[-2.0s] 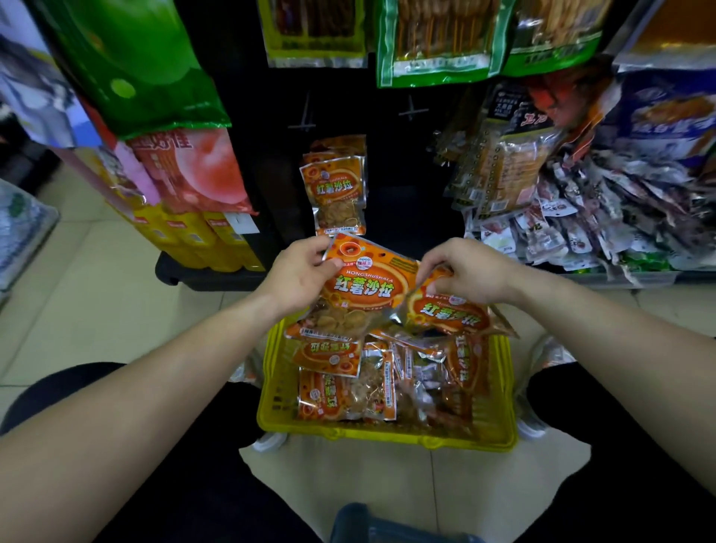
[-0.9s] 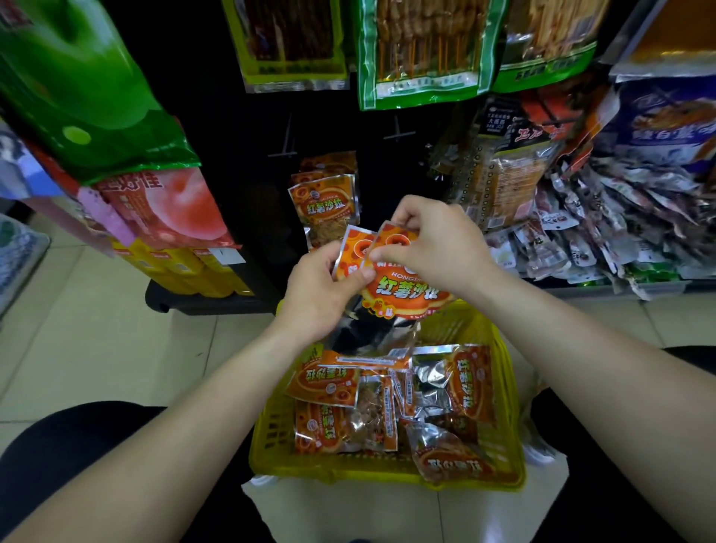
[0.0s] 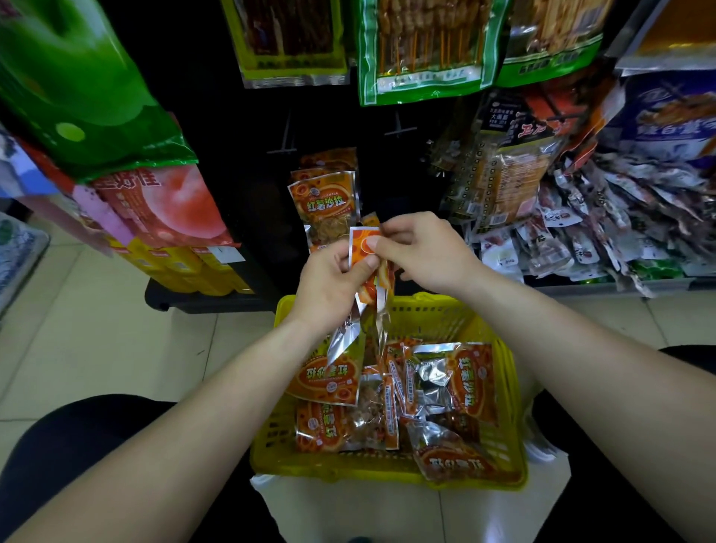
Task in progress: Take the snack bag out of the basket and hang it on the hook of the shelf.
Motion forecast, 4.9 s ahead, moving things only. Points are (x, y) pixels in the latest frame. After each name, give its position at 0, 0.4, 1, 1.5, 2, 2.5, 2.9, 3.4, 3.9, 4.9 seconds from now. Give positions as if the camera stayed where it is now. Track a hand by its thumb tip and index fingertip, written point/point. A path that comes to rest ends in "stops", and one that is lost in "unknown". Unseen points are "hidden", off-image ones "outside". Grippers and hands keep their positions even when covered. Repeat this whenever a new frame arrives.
orange snack bag: (351, 293) (336, 266) (337, 252) (336, 243) (347, 233) hidden hidden hidden hidden (318, 195)
orange snack bag: (378, 282) (424, 266) (398, 274) (393, 277) (378, 290) (371, 297) (367, 297) (375, 292) (374, 239) (318, 226)
left hand: (372, 256)/(379, 252) (314, 234)/(320, 231) (339, 237)/(352, 233) (355, 249)/(345, 225) (354, 247)/(349, 238) (343, 233)/(348, 242) (343, 232)/(350, 243) (347, 244)/(351, 248) (322, 280)/(321, 272) (336, 259)/(329, 240)
right hand: (368, 238)/(367, 249) (419, 228)/(422, 241) (416, 227)/(413, 228) (411, 230)/(412, 219) (394, 248)/(396, 248) (393, 256)/(392, 249) (391, 262)/(390, 253) (383, 265)/(392, 269) (383, 210)/(381, 204) (340, 215)/(345, 182)

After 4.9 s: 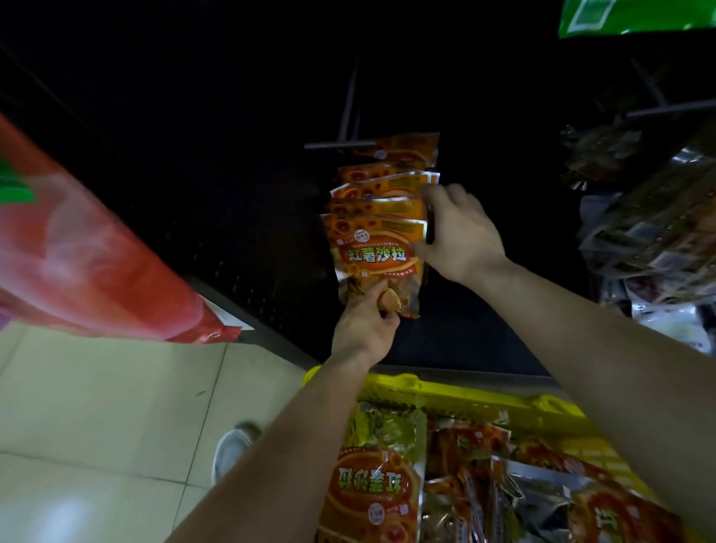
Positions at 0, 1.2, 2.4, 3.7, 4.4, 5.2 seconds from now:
orange snack bag: (375, 470) (375, 470) (375, 470) (399, 467) (436, 435) outside
left hand: (395, 307)/(387, 274) (391, 355)/(370, 296) (379, 344)/(375, 292) (370, 505)/(366, 467) (437, 453)/(428, 448) (596, 467)/(564, 440)
right hand: (410, 243)/(423, 190) (466, 369)/(458, 349) (445, 341)/(442, 298) (434, 480)/(425, 480) (631, 533)/(599, 478) outside

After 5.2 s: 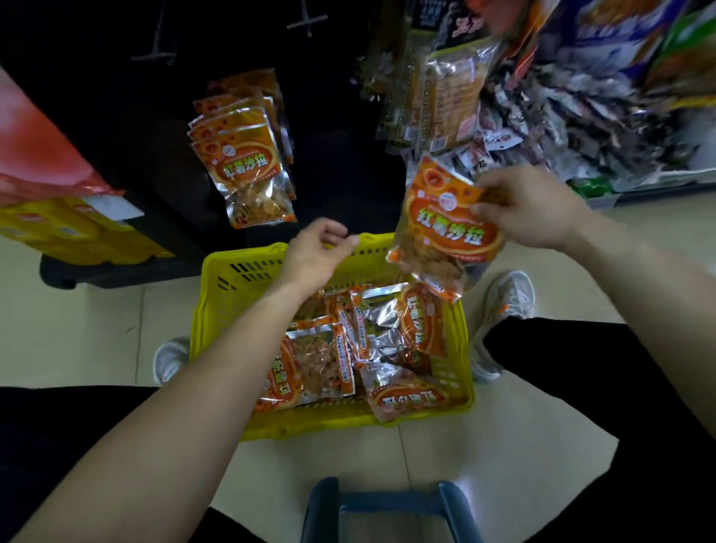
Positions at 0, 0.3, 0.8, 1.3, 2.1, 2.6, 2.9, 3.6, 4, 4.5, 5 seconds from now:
orange snack bag: (445, 230) (509, 227) (483, 216) (375, 224) (360, 162) (313, 153) (328, 145) hidden hidden (252, 113) hidden
orange snack bag: (397, 320) (404, 319) (390, 297) (294, 215) (341, 191) (336, 232) (331, 214) (334, 212) (330, 218) (294, 177) (253, 192)
left hand: (359, 237)/(349, 235) (420, 296)/(414, 261) (384, 261)/(374, 264) (288, 201)/(279, 212) (319, 192)/(327, 182) (283, 176)/(284, 179) (282, 169)/(274, 181) (281, 154)/(279, 181) (287, 166)/(281, 187) (207, 205)/(205, 201) (249, 223)/(252, 218)
right hand: (473, 211)/(473, 209) (525, 218)/(524, 217) (488, 204)/(490, 208) (379, 197)/(383, 212) (359, 156)/(356, 171) (357, 176)/(348, 185) (359, 177)/(342, 159) (353, 152)/(346, 155) (335, 192)/(342, 179) (295, 145)/(292, 133) (248, 169)/(241, 152)

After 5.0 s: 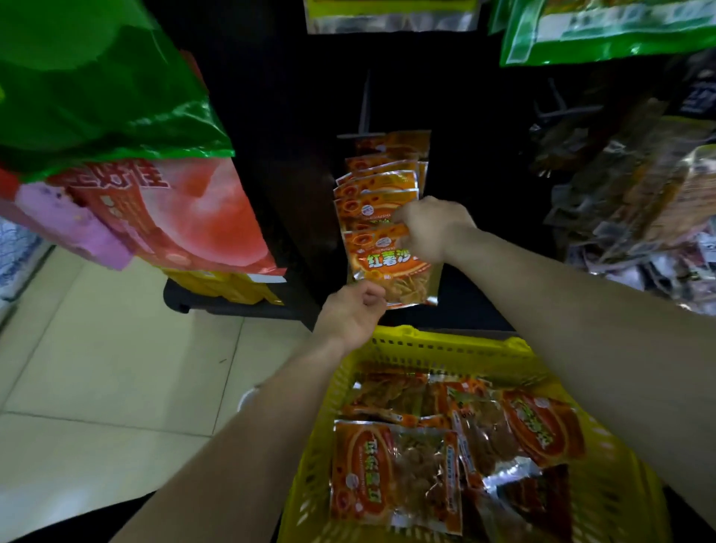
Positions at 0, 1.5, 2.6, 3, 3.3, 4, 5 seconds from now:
orange snack bag: (392, 264) (383, 287) stops
orange snack bag: (389, 395) (389, 395) (403, 399) (419, 427) (419, 417) (414, 427) (416, 398)
orange snack bag: (517, 431) (517, 431) (517, 431) (517, 431) (525, 427) (513, 432) (596, 422)
left hand: (382, 300)/(388, 295) (389, 383)/(383, 363) (406, 437)/(408, 440) (408, 414)/(393, 386) (397, 386)/(388, 378) (385, 379)/(378, 362) (430, 367)/(438, 358)
right hand: (395, 241)/(389, 219) (472, 354)/(466, 333) (427, 422)/(423, 428) (460, 495)/(460, 480) (488, 446)/(484, 438) (516, 419)/(512, 385) (600, 408)/(603, 391)

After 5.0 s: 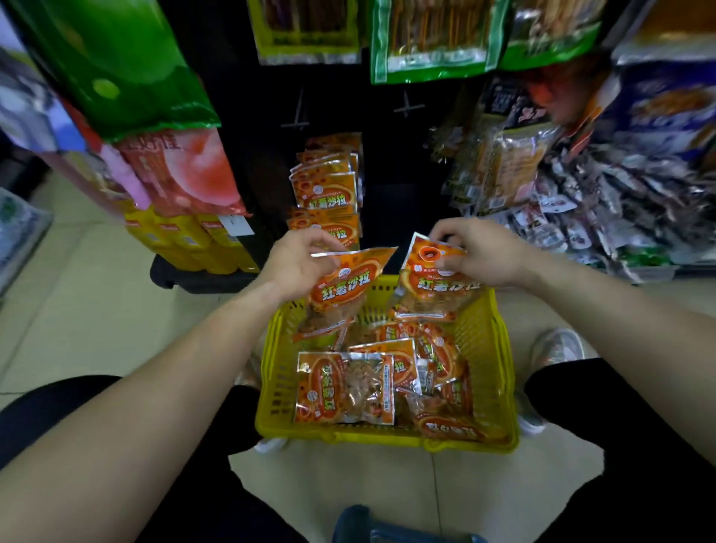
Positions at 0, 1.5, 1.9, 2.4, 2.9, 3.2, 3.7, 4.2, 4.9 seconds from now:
orange snack bag: (341, 289) (392, 243) (391, 248) (388, 247) (389, 270) (366, 267) (326, 226) (334, 223) (329, 232)
left hand: (344, 259)/(346, 249) (362, 196)/(360, 182) (359, 198)/(359, 182) (356, 201)/(362, 185) (368, 236)/(377, 225) (325, 252)/(322, 237) (308, 257)/(312, 254) (320, 247)/(324, 244) (329, 254)/(335, 250)
right hand: (433, 267)/(430, 254) (426, 221)/(429, 198) (425, 222)/(428, 204) (421, 225)/(430, 211) (393, 259)/(402, 253) (372, 247)/(386, 244) (323, 204)/(320, 187) (331, 198)/(326, 186) (322, 208)/(320, 195)

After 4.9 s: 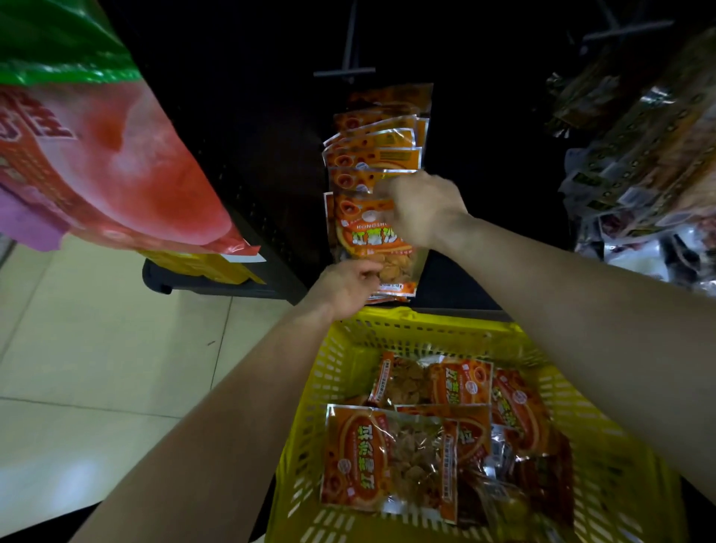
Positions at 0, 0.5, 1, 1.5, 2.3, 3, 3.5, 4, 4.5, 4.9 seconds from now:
orange snack bag: hidden hidden hidden hidden (344, 219) (368, 206) stops
orange snack bag: (378, 244) (378, 254) (378, 252) (372, 244) (368, 265) stops
orange snack bag: (389, 462) (389, 462) (389, 462) (389, 462) (389, 462) (389, 462) (389, 462) (398, 469) (396, 428) (405, 421)
orange snack bag: (461, 431) (461, 431) (461, 431) (461, 431) (461, 431) (461, 431) (461, 431) (449, 423) (487, 392) (496, 368)
left hand: (376, 276)/(384, 267) (374, 283)/(375, 285) (381, 290)/(375, 285) (380, 285)/(375, 266) (372, 292)/(366, 281) (361, 297)/(364, 283) (400, 408)/(393, 395) (398, 434)/(389, 412) (373, 392)/(363, 405) (388, 424)/(373, 398)
right hand: (371, 211)/(368, 188) (369, 234)/(366, 204) (372, 248)/(382, 193) (368, 236)/(365, 191) (344, 252)/(352, 216) (380, 257)/(401, 187) (488, 372)/(488, 347) (468, 419)/(467, 409) (514, 365)/(519, 356) (524, 341)/(529, 325)

